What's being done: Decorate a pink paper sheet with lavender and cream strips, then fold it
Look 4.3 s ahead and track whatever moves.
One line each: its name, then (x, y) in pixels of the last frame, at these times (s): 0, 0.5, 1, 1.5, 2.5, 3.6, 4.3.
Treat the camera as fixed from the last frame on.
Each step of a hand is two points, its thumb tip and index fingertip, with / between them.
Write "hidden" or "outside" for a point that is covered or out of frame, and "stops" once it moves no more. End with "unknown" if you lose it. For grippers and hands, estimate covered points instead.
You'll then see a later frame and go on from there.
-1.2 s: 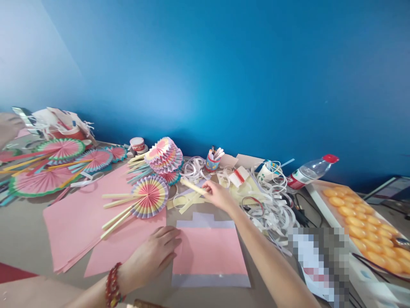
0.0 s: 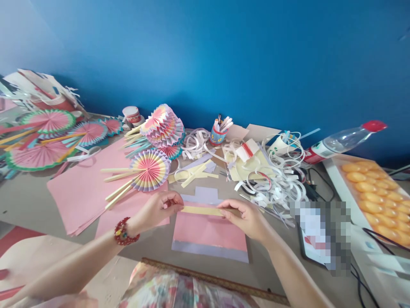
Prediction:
long cream paper strip: (202, 210) (200, 213) (200, 209) (201, 204) stops
left hand: (183, 204)/(181, 208) (179, 205)/(178, 208) (177, 202)/(178, 206) (178, 196)/(179, 200) stops
right hand: (222, 210)/(218, 211) (222, 216)/(217, 217) (223, 213)/(217, 210) (224, 208)/(222, 208) (225, 205)/(224, 205) stops

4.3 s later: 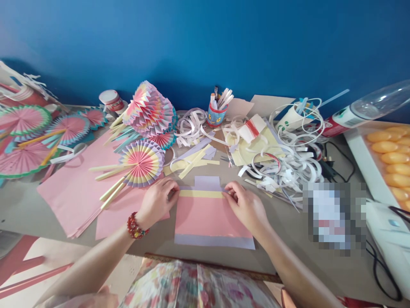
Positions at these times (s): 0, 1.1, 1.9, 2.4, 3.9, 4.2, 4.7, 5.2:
long cream paper strip: hidden hidden hidden hidden (207, 210) (203, 222) (199, 234) (197, 235)
left hand: (176, 191)/(177, 193) (173, 205)/(181, 198) (174, 207)/(184, 199) (174, 206)/(182, 198) (189, 202)/(187, 205) (182, 215)/(181, 220) (180, 225)/(175, 229) (179, 226)/(175, 231)
right hand: (227, 192)/(227, 192) (228, 194)/(224, 197) (235, 205)/(227, 197) (214, 172)/(209, 170) (217, 212)/(221, 217) (221, 221)/(226, 227) (220, 230)/(226, 235) (217, 231)/(223, 234)

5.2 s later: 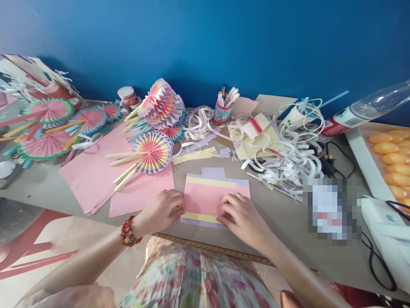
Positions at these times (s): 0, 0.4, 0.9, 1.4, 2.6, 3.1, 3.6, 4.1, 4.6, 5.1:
right hand: (220, 216)/(225, 218) (219, 216)/(224, 218) (219, 216)/(224, 218) (219, 216)/(223, 218) (223, 216)/(227, 218) (227, 214)/(233, 218) (227, 216)/(233, 219) (227, 216)/(233, 220) (236, 216)/(236, 219) (240, 230)/(225, 227)

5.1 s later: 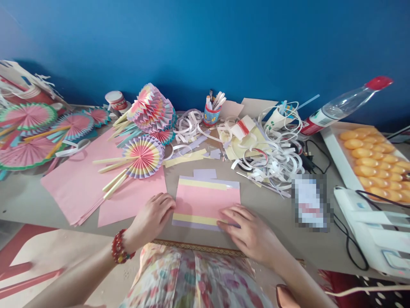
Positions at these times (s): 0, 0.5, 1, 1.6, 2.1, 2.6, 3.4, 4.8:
left hand: (172, 206)/(174, 211) (178, 234)/(188, 217) (169, 227)/(180, 212) (207, 254)/(220, 222) (212, 255)/(227, 219) (211, 255)/(226, 219) (216, 250)/(231, 219) (181, 159)/(185, 147)
right hand: (232, 228)/(218, 226) (229, 227)/(218, 221) (228, 225)/(219, 216) (238, 222)/(230, 202) (240, 223)/(230, 205) (239, 219)/(231, 203) (245, 209)/(237, 203) (251, 144)/(251, 146)

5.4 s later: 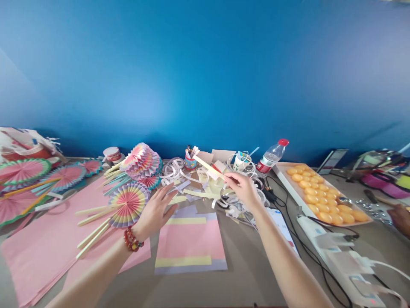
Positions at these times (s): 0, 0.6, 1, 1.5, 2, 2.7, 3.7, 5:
long cream paper strip: (210, 169) (198, 197) stops
short cream paper strip: hidden hidden hidden hidden (210, 201) (214, 216) (214, 232) (212, 231)
left hand: (176, 204)/(181, 190) (194, 204)/(194, 204) (192, 205)/(197, 203) (190, 212)/(194, 210) (206, 204)/(209, 201) (212, 217)/(210, 217) (200, 242)/(205, 237) (198, 240)/(206, 234)
right hand: (225, 179)/(221, 178) (232, 209)/(229, 213) (235, 210)/(231, 212) (233, 204)/(232, 207) (231, 188)/(229, 184) (220, 215)/(217, 201) (220, 228)/(221, 231) (218, 227)/(219, 231)

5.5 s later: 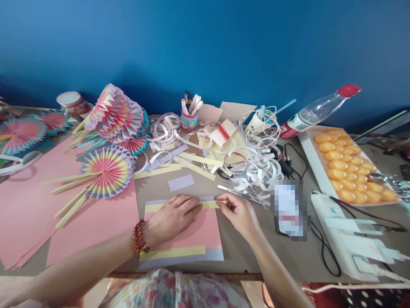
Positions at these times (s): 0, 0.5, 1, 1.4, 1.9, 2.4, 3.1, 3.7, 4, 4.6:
left hand: (193, 214)/(201, 207) (193, 214)/(202, 207) (193, 215)/(202, 207) (192, 216)/(203, 207) (191, 215)/(203, 207) (192, 216)/(203, 212) (202, 215)/(213, 208) (202, 206)/(212, 199) (202, 201)/(211, 199) (204, 201)/(211, 205)
right hand: (219, 202)/(217, 203) (221, 202)/(220, 203) (221, 202)/(221, 203) (221, 202)/(220, 202) (219, 215)/(208, 207) (229, 212)/(224, 206) (220, 219)/(211, 209) (216, 220)/(210, 207) (216, 221)/(209, 208) (221, 218)/(213, 210)

